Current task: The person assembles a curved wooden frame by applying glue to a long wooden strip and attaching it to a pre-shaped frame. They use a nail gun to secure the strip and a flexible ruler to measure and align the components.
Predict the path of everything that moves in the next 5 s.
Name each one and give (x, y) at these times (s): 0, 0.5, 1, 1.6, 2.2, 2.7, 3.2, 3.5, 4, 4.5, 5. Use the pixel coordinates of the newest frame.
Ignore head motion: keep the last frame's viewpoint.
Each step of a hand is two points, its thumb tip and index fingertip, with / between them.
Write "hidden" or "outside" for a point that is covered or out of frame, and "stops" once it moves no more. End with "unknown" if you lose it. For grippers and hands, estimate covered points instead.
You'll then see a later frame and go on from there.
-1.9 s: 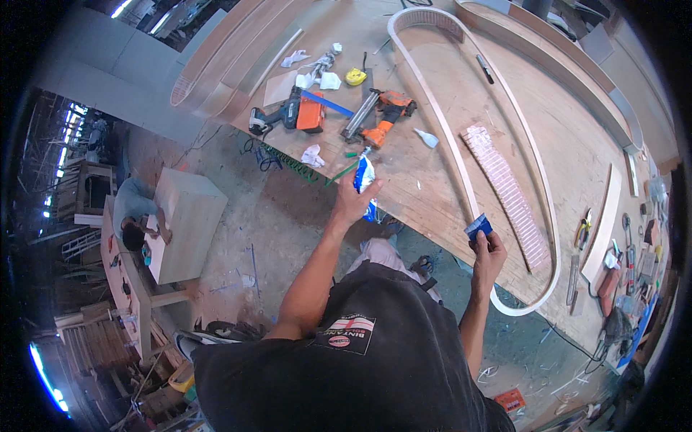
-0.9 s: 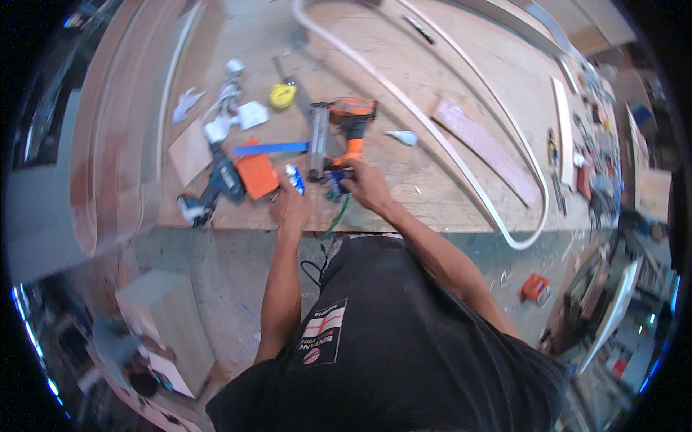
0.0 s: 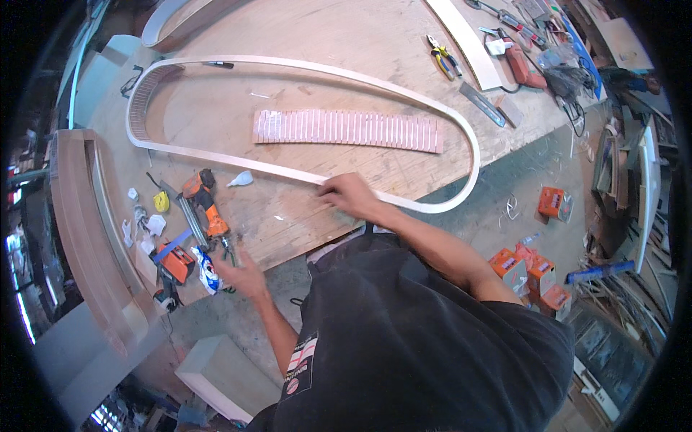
blue and white glue pouch: (206, 271) (203, 271) (207, 251) (211, 300) (201, 281) (207, 312) (195, 302) (197, 294) (217, 278) (212, 264) (199, 261)
blue glue spreader card: hidden hidden (231, 241) (231, 241) (231, 241) (229, 243) (232, 242) (211, 259) (220, 251) (225, 246) (229, 235)
left hand: (243, 250)/(225, 250) (230, 256)/(216, 261) (218, 254)/(204, 257) (207, 296)/(205, 287) (200, 273)/(201, 263) (201, 305)/(205, 300) (198, 296)/(201, 292) (205, 288)/(202, 284) (225, 283)/(217, 273) (218, 270)/(212, 263) (206, 261)/(201, 261)
right hand: (324, 200)/(321, 195) (407, 132)/(399, 128) (251, 223)/(250, 215) (210, 221)/(213, 213) (233, 236)/(236, 226) (235, 243)/(221, 224) (238, 242)/(227, 228) (212, 257)/(205, 242) (217, 244)/(212, 236) (223, 238)/(219, 229) (228, 229)/(223, 222)

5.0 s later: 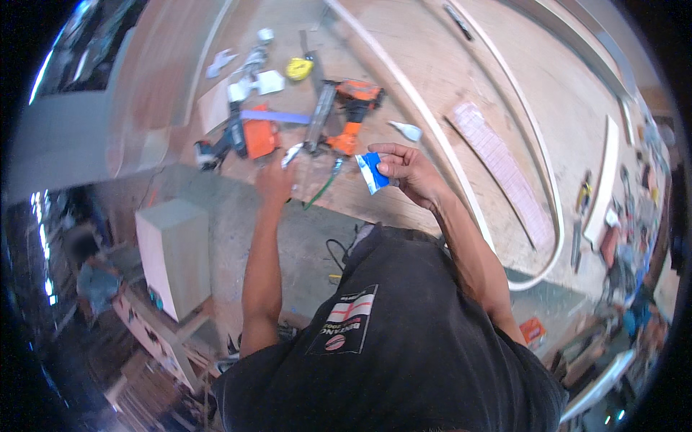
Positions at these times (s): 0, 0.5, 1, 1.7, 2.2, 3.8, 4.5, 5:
blue glue spreader card: (373, 172) (334, 164) (322, 165) (467, 191) (560, 286) (562, 251) (560, 229) (555, 226)
kerf-cut wooden strip: (505, 173) (505, 173) (505, 173) (505, 173) (505, 173) (519, 189) (490, 175) (495, 177)
left hand: (295, 161)/(288, 156) (301, 169)/(298, 163) (299, 170)/(293, 167) (300, 164)/(291, 141) (480, 195)/(501, 166) (475, 157)/(490, 117) (446, 127)/(420, 91) (452, 129)/(428, 102)
right hand: (381, 167)/(372, 154) (344, 159)/(339, 152) (328, 157)/(324, 152) (475, 190)/(470, 175) (560, 292)/(565, 280) (558, 258)/(565, 255) (551, 240)/(556, 228) (546, 237)/(551, 224)

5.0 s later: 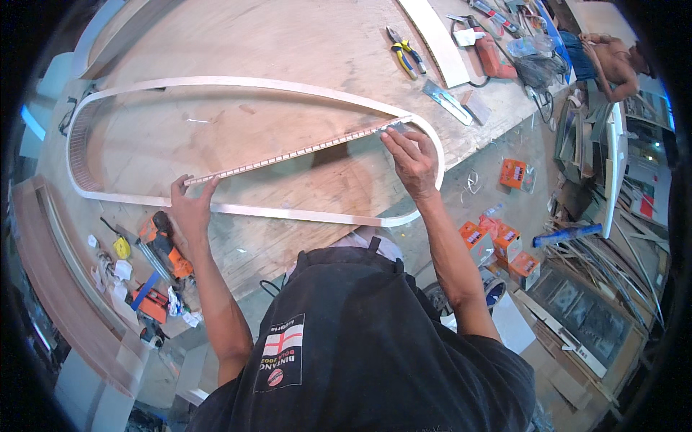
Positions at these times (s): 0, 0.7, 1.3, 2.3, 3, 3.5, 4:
blue glue spreader card: (394, 130) (331, 149) (365, 137) (370, 141) (413, 128) (291, 162) (216, 186)
left hand: (216, 178)/(187, 178) (219, 176)/(190, 175) (223, 175)/(191, 173) (221, 176)/(190, 173) (222, 176)/(189, 172) (212, 183)/(193, 173) (202, 180)/(200, 171)
right hand: (397, 148)/(385, 135) (334, 170)/(322, 155) (373, 154)/(361, 140) (381, 159)/(366, 147) (423, 143)/(412, 131) (310, 180)/(289, 166) (226, 206)/(204, 196)

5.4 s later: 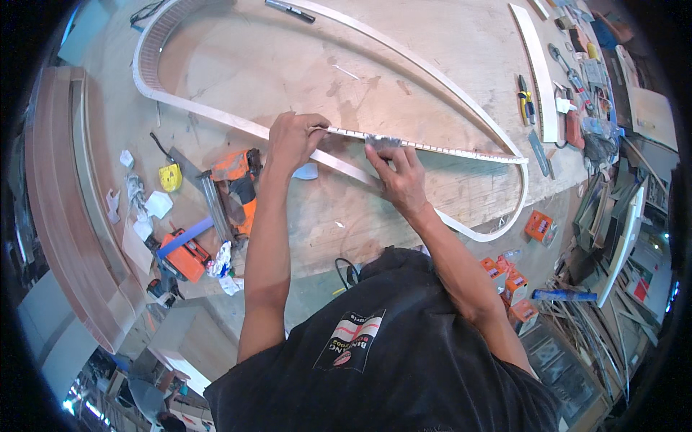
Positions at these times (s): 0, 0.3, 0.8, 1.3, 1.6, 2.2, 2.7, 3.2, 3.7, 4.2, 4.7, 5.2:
blue glue spreader card: (383, 144) (406, 151) (444, 159) (437, 150) (419, 159) (456, 164) (507, 161) (529, 172) (541, 195) (499, 209) (365, 203) (205, 263)
left hand: (323, 132)/(327, 124) (323, 133)/(325, 126) (319, 130)/(321, 121) (319, 130)/(321, 122) (319, 130)/(321, 122) (316, 128)/(319, 121) (311, 128)/(317, 120) (307, 126)/(307, 117) (293, 128)/(286, 109) (355, 264)/(348, 263) (305, 289)/(306, 293) (292, 287)/(293, 292)
right hand: (383, 167)/(369, 147) (407, 172)/(394, 155) (444, 174)/(436, 159) (440, 169)/(432, 153) (419, 181)/(412, 164) (458, 179)/(452, 166) (503, 178)/(502, 166) (529, 185)/(531, 177) (540, 206)/(544, 202) (505, 215)/(505, 214) (373, 212)/(372, 194) (204, 262)/(200, 250)

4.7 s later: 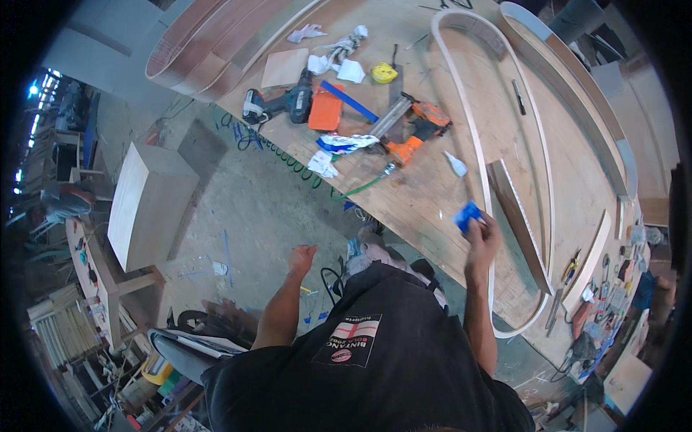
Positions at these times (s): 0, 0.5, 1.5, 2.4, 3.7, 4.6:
blue glue spreader card: (467, 217) (338, 129) (550, 302) (557, 323) stops
oval wooden frame: (502, 164) (502, 164) (502, 164) (502, 164) (493, 157) (501, 180)
left hand: (317, 247)/(310, 252) (303, 237)/(298, 242) (352, 233)/(342, 232) (407, 267)/(404, 267) (458, 105)/(453, 102) (506, 284)/(506, 277)
right hand: (475, 222)/(479, 215) (341, 126)/(345, 119) (551, 309)/(555, 309) (529, 306)/(528, 300) (557, 304)/(561, 301) (557, 286)/(563, 274)

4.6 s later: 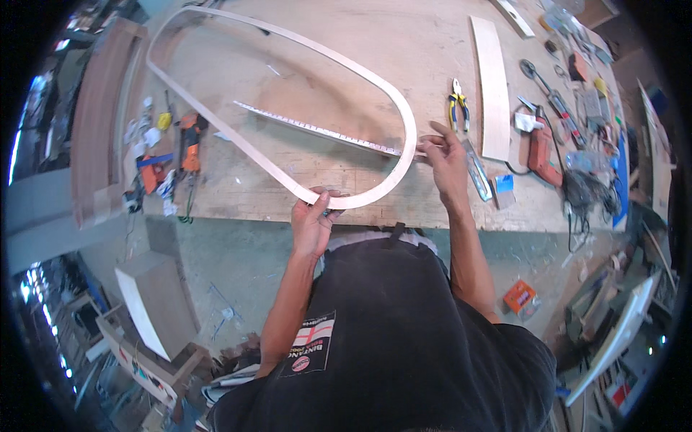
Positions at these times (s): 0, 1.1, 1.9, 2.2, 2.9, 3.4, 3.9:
kerf-cut wooden strip: (328, 135) (353, 159) (363, 161) (371, 160) (367, 161) (375, 165) (368, 170)
oval wooden frame: (290, 102) (280, 89) (270, 84) (270, 81) (278, 88) (284, 90) (284, 91)
left hand: (323, 196)/(324, 188) (327, 190)/(325, 182) (336, 187)/(334, 177) (343, 190)/(338, 175) (340, 194)/(339, 181) (337, 193)/(336, 182) (333, 195)/(333, 185)
right hand: (429, 145)/(433, 125) (449, 173)/(438, 162) (417, 183)/(411, 151) (385, 172)/(376, 145) (366, 169)/(361, 157) (372, 175)/(363, 155) (447, 187)/(452, 154)

